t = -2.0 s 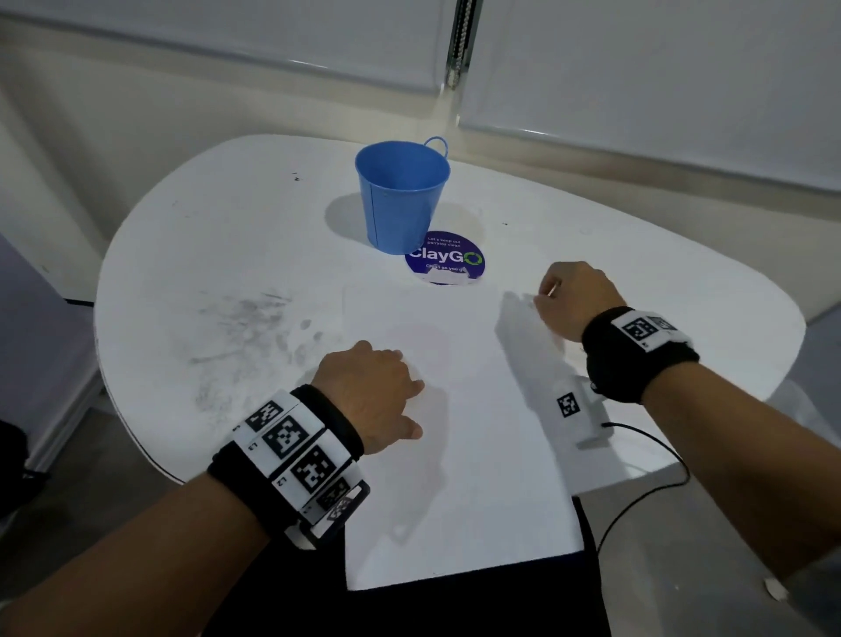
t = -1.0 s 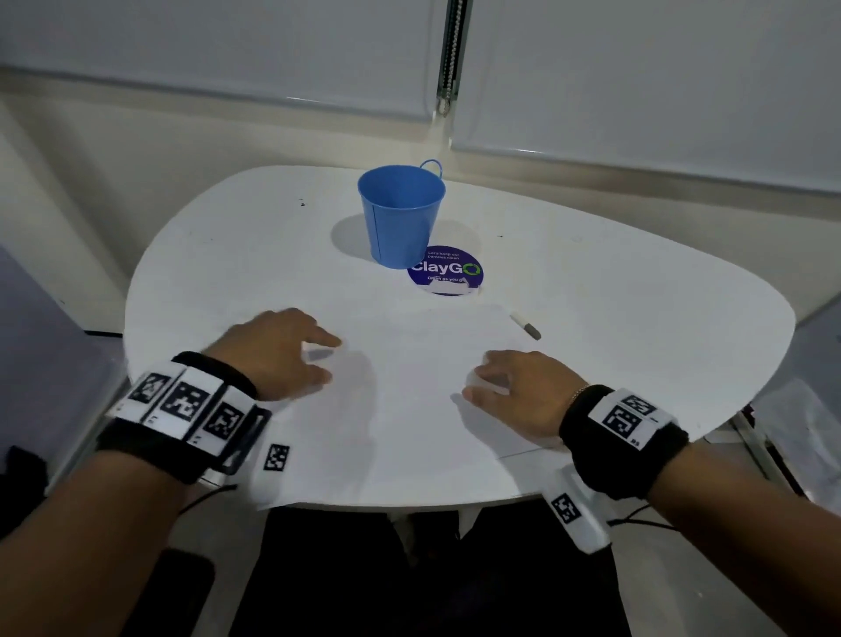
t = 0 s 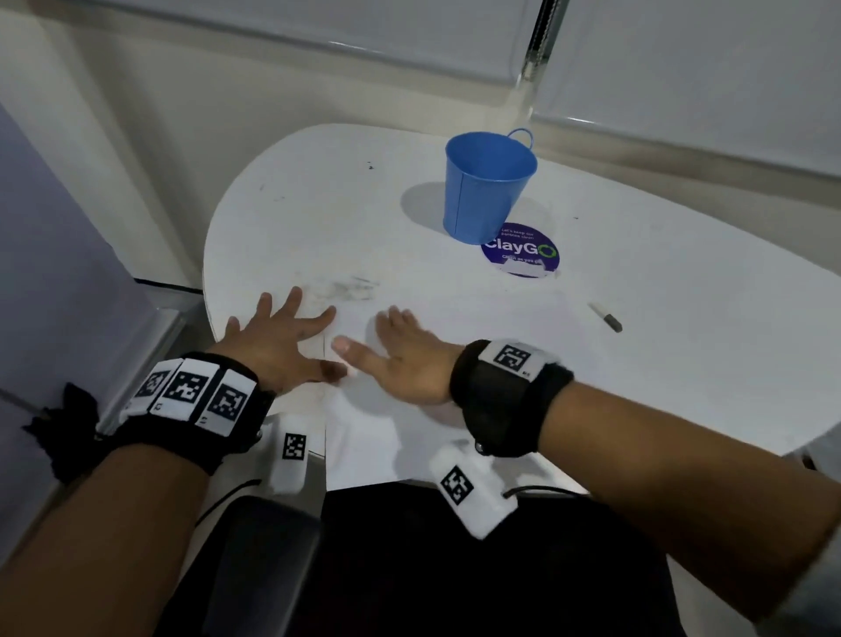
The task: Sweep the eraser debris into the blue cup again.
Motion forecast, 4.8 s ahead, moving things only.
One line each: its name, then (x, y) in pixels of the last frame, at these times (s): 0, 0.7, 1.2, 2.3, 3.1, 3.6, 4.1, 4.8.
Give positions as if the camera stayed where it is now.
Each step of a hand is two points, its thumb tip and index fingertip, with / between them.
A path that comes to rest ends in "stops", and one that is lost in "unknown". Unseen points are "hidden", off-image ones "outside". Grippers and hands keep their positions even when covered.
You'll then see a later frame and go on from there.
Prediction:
left hand: (349, 366)/(334, 303) (349, 366)/(330, 303) (347, 371)/(330, 304) (336, 374)/(328, 307) (340, 370)/(329, 304) (339, 369)/(328, 305) (339, 372)/(330, 306) (330, 330)/(310, 320)
right hand: (343, 338)/(389, 311) (414, 303)/(463, 294) (476, 305)/(536, 298) (350, 388)/(408, 344) (426, 407)/(479, 356) (494, 365)/(544, 336) (515, 381)/(566, 352) (344, 422)/(414, 358)

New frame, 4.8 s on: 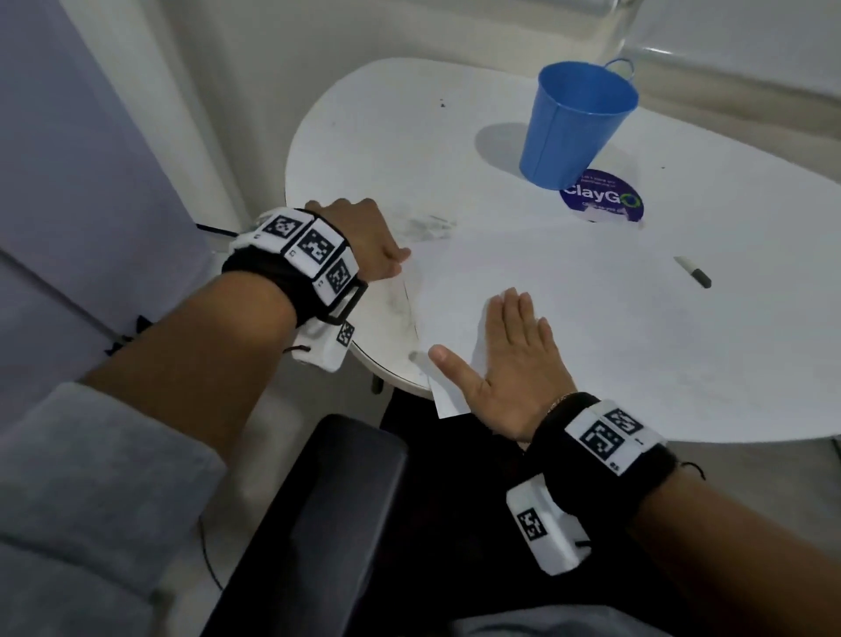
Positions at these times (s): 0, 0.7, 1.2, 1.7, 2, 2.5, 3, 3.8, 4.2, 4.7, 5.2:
blue cup: (574, 125) (574, 125) (574, 125) (574, 125) (574, 125) (574, 125) (574, 125) (577, 123) (541, 88) (211, 286) (307, 391)
white paper sheet: (552, 319) (553, 321) (544, 323) (538, 284) (536, 284) (535, 286) (538, 288) (579, 293) stops
left hand: (410, 266)/(387, 256) (403, 254)/(368, 241) (393, 249)/(369, 240) (395, 256)/(384, 195) (397, 254)/(387, 195) (396, 255)/(387, 196) (396, 257)/(387, 197) (580, 129)/(569, 71) (543, 86)/(502, 82) (224, 300)/(155, 303) (320, 421)/(314, 388)
right hand: (436, 349)/(495, 298) (440, 332)/(480, 280) (404, 337)/(440, 285) (399, 295)/(438, 266) (369, 272)/(427, 248) (327, 339)/(373, 291) (413, 311)/(453, 275) (463, 330)/(470, 287) (468, 299)/(481, 263) (352, 315)/(395, 263) (248, 373)/(289, 308)

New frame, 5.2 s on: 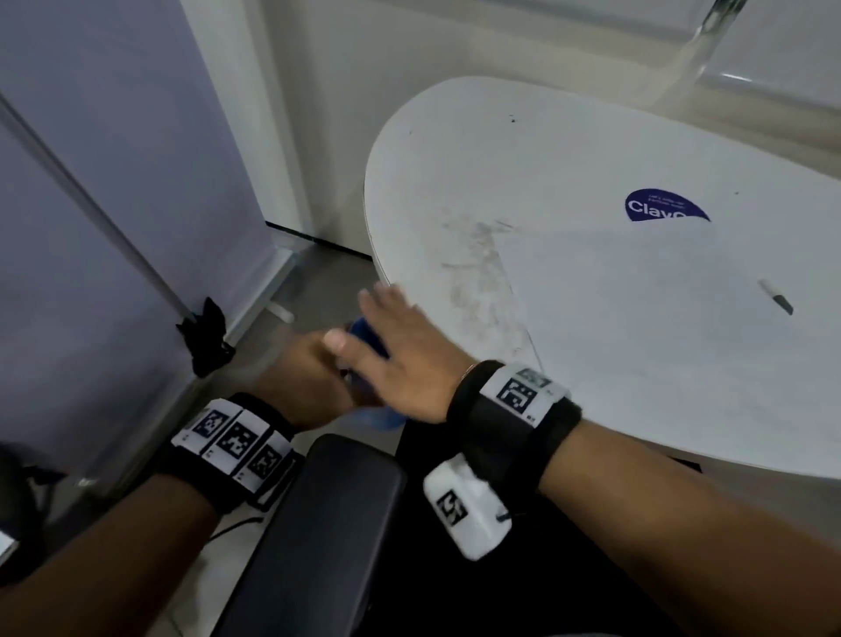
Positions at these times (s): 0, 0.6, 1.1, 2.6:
blue cup: (369, 372) (386, 368) (368, 377) (612, 112)
left hand: (383, 398)/(379, 368) (399, 388)/(385, 378) (372, 411)/(338, 386) (577, 207)/(542, 179)
right hand: (335, 341)/(367, 292) (359, 380)/(388, 337) (381, 335)/(357, 319) (606, 139)/(628, 149)

